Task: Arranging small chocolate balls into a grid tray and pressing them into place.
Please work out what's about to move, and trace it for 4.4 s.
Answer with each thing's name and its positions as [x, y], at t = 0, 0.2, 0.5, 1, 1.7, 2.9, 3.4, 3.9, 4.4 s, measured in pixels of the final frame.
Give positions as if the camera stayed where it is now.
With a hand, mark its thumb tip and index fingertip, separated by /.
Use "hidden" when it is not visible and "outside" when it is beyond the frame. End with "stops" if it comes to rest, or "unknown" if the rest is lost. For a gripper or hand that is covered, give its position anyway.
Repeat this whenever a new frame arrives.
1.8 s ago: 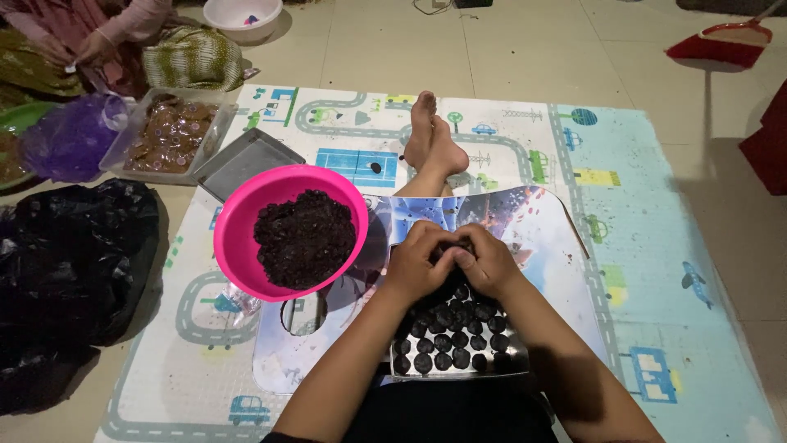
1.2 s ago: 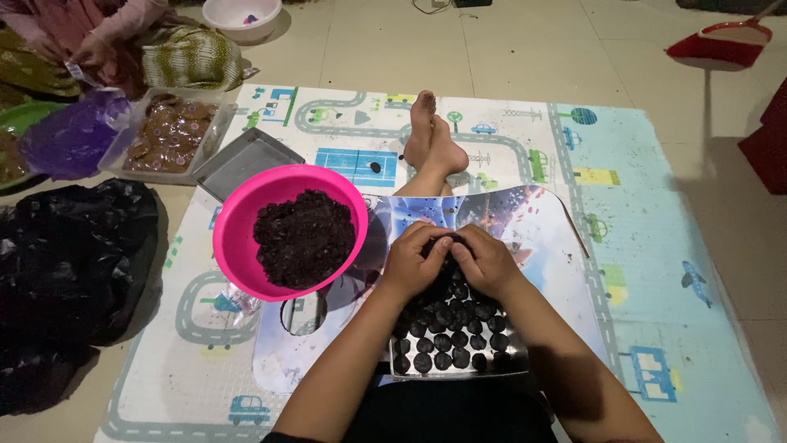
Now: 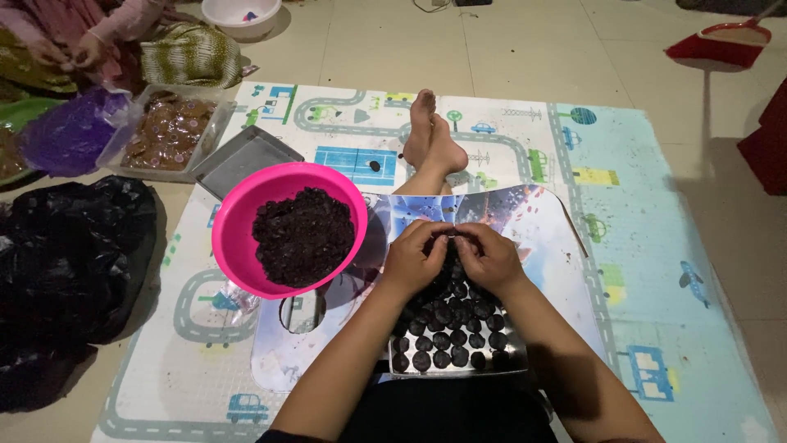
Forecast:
left hand: [444, 239]/[452, 227] [448, 239]/[452, 229] [447, 239]/[446, 228] [449, 243]/[446, 235] [427, 227]/[426, 213] [419, 254]/[409, 223] [286, 241]/[294, 212] [294, 238]/[301, 217] [297, 240]/[299, 225]
right hand: [458, 239]/[457, 228] [456, 241]/[456, 228] [460, 244]/[464, 223] [448, 243]/[453, 226] [437, 344]/[438, 321] [423, 366]/[421, 345] [453, 360]/[448, 346] stops

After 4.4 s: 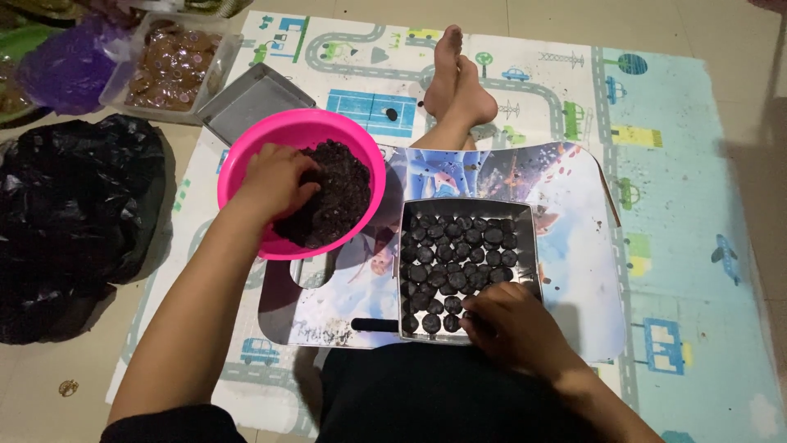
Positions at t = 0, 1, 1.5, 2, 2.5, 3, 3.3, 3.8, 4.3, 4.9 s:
small dark chocolate dough ball: hidden hidden hidden hidden [297, 158] [296, 161] [296, 157] [298, 155] [294, 156] [319, 186]
left hand: [311, 189]/[313, 173] [305, 176]/[311, 161] [303, 172]/[310, 152] [296, 171]/[309, 142] [308, 168]/[309, 155] [314, 165]/[313, 156] [306, 167]/[309, 153] [302, 167]/[311, 136] [306, 163]/[312, 147] [329, 176]/[324, 157]
right hand: [467, 325]/[466, 308] [467, 325]/[466, 307] [466, 326]/[466, 308] [467, 326]/[466, 308] [467, 325]/[466, 307] [468, 325]/[466, 309] [468, 325]/[466, 310] [467, 325]/[465, 308] [467, 325]/[465, 307] [407, 284]/[393, 235]

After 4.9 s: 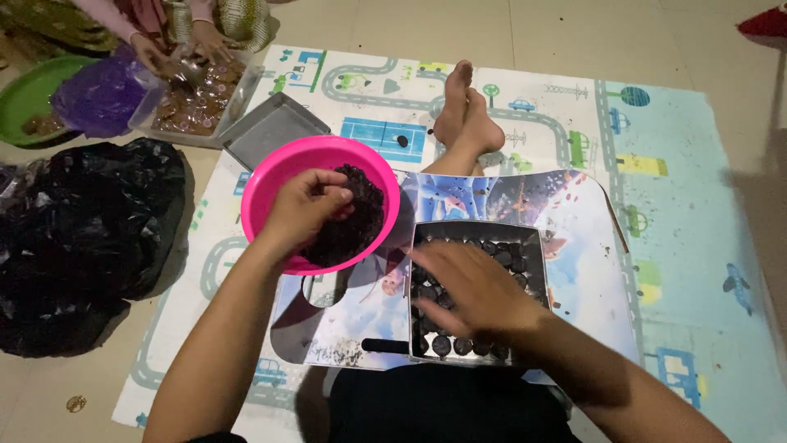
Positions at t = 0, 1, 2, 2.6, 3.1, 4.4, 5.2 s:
small dark chocolate dough ball: [337, 207] [337, 206] hidden hidden hidden hidden [465, 250]
left hand: [347, 197]/[343, 179] [334, 202]/[324, 184] [476, 301]/[487, 288] [485, 309]/[482, 275] [436, 297]/[427, 262] [478, 301]/[440, 234] [491, 291]/[458, 232]
right hand: [421, 300]/[408, 253] [345, 204]/[356, 210] [513, 293]/[501, 276] [497, 305]/[496, 305] [450, 292]/[445, 269] [480, 290]/[479, 286] [471, 243]/[474, 251]

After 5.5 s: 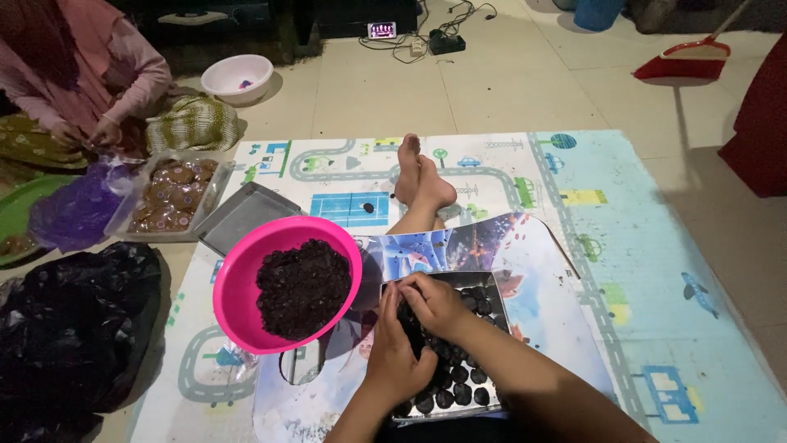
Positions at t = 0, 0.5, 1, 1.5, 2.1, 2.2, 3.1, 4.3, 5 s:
small dark chocolate dough ball: [406, 308] [405, 315] [403, 313] [402, 309] [405, 307] [407, 289] [407, 308] [446, 326] [424, 354]
left hand: [423, 346]/[395, 292] [428, 346]/[395, 293] [422, 344]/[391, 291] [422, 346]/[392, 290] [421, 347]/[392, 290] [421, 344]/[392, 290] [424, 345]/[395, 291] outside [390, 317]/[433, 307]
right hand: [406, 293]/[401, 288] [409, 310]/[414, 313] [409, 305]/[417, 312] [403, 300]/[404, 300] [415, 299]/[406, 291] [407, 297]/[399, 270] [403, 300]/[400, 292] [442, 343]/[434, 322] [418, 364]/[407, 317]

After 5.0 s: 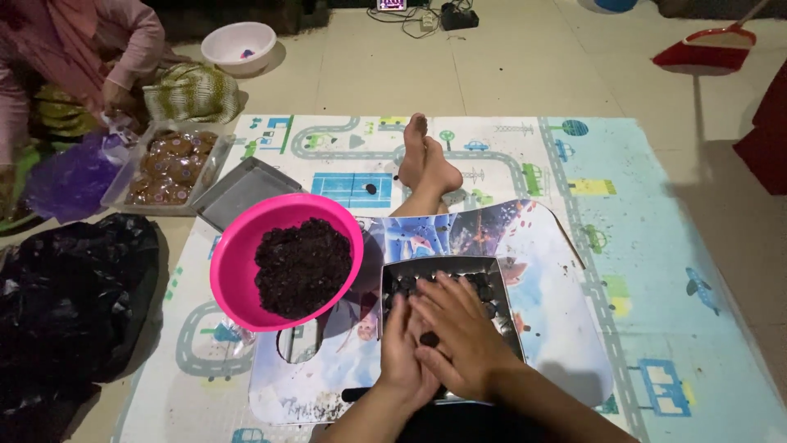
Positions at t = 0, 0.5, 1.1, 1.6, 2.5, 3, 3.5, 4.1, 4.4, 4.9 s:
small dark chocolate dough ball: [429, 338] hidden hidden hidden hidden hidden [439, 299] [443, 306] [448, 309] [450, 309]
left hand: [396, 300]/[439, 292] [375, 298]/[451, 273] [336, 286]/[421, 261] [399, 305]/[481, 297] [442, 315]/[442, 275] [448, 324]/[439, 276] [434, 305]/[438, 287] [435, 308]/[438, 296] [434, 307]/[434, 311] [439, 317]/[441, 316]
right hand: [423, 348]/[414, 300] [401, 299]/[393, 243] [385, 346]/[382, 297] [391, 354]/[394, 261] [441, 333]/[439, 328] [447, 299]/[442, 290] [445, 310]/[439, 294] [442, 316]/[433, 294] [443, 320]/[437, 300] [441, 324]/[432, 291]

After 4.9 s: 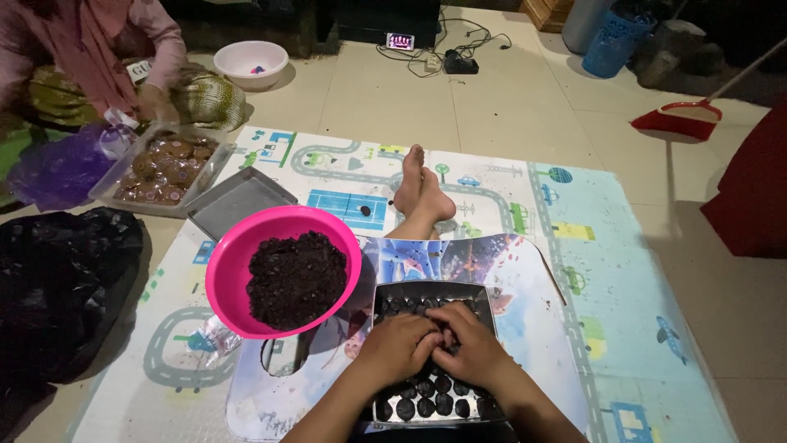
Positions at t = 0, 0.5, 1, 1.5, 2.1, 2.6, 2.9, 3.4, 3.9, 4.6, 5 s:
left hand: [433, 340]/[435, 339] [432, 333]/[431, 328] [433, 332]/[426, 333] [435, 336]/[427, 331] [432, 329]/[433, 313] [434, 334]/[435, 324] [431, 332]/[435, 320] [429, 342]/[436, 323] [432, 336]/[432, 326] [434, 342]/[429, 333] [441, 345]/[433, 327]
right hand: [434, 347]/[428, 313] [438, 343]/[435, 323] [430, 352]/[435, 330] [436, 348]/[443, 342] [438, 340]/[440, 333] [438, 342]/[432, 328] [433, 345]/[434, 326] [441, 332]/[442, 332] [445, 334]/[443, 322] stops

